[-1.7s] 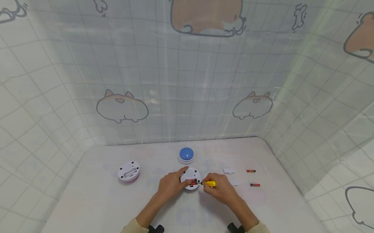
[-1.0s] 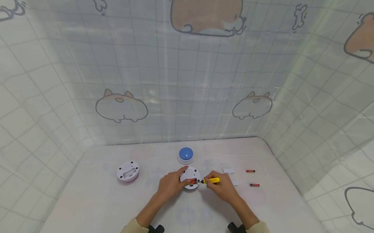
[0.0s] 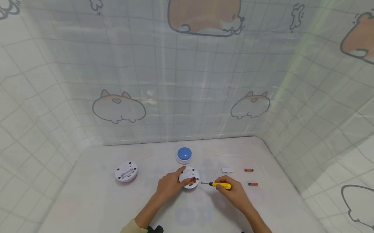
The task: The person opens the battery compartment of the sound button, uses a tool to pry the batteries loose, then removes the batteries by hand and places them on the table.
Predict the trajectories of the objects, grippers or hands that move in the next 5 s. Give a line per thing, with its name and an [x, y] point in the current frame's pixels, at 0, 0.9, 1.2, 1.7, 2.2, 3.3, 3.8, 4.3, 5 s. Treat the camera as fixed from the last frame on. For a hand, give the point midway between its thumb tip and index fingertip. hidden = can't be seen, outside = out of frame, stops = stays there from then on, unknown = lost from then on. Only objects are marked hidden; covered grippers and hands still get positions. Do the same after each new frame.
yellow-handled screwdriver: [218, 185] [220, 195] [219, 197] [219, 199] [219, 199] hidden hidden hidden hidden
left hand: [182, 176] [183, 177] [183, 177] [184, 182] stops
right hand: [210, 186] [217, 200] [216, 201] [217, 204] [217, 203] [194, 188] [190, 184] [189, 187] [189, 189]

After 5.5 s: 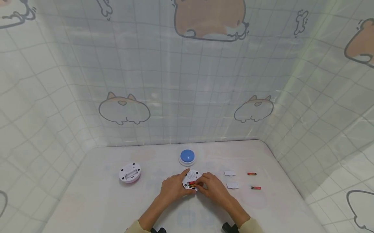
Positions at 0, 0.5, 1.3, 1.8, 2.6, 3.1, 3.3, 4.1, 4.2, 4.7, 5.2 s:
red battery: [195, 185] [198, 185] [224, 190] [245, 187] [255, 182] stops
right hand: [191, 188] [194, 187] [222, 193] [243, 189] [253, 184] [247, 179] [235, 178] [192, 185] stops

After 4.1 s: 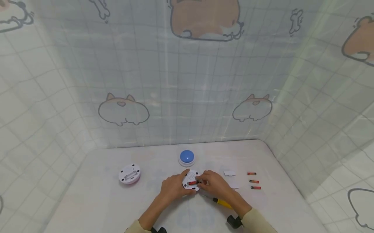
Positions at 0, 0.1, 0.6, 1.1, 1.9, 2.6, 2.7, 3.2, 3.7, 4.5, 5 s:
white round sound button: [192, 181] [192, 180] [191, 180] [191, 180] [191, 179] [176, 171] [173, 168] [166, 160] [162, 157] stops
red battery: [193, 183] [194, 183] [194, 183] [193, 183] [211, 181] [247, 188] [251, 191] [257, 195] stops
left hand: [187, 183] [187, 183] [187, 183] [187, 183] [185, 181] [170, 172] [165, 169] [157, 160] [153, 159] [160, 160] [172, 171]
right hand: [191, 185] [191, 185] [192, 185] [192, 185] [209, 184] [246, 191] [250, 193] [257, 198] [256, 196] [237, 185] [202, 175]

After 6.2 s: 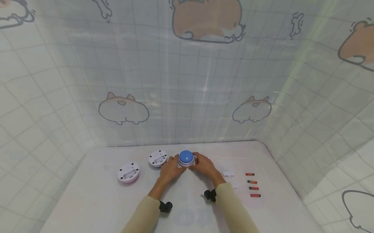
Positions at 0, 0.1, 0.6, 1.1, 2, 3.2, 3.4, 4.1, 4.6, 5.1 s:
blue and white sound button: [186, 159] [187, 159] [187, 162] [186, 163] [186, 166] [189, 177] [189, 177] [189, 178] stops
left hand: [176, 163] [177, 164] [176, 167] [177, 168] [175, 173] [178, 184] [178, 184] [176, 181] stops
right hand: [185, 161] [186, 162] [186, 165] [186, 166] [185, 171] [189, 183] stops

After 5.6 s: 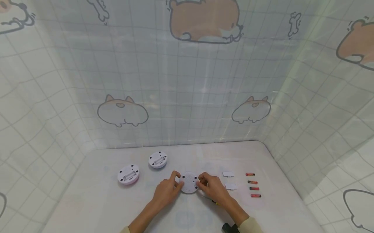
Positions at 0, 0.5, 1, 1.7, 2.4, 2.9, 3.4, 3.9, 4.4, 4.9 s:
right hand: [192, 183] [191, 181] [191, 180] [190, 179] [188, 178] [186, 181] [185, 183] stops

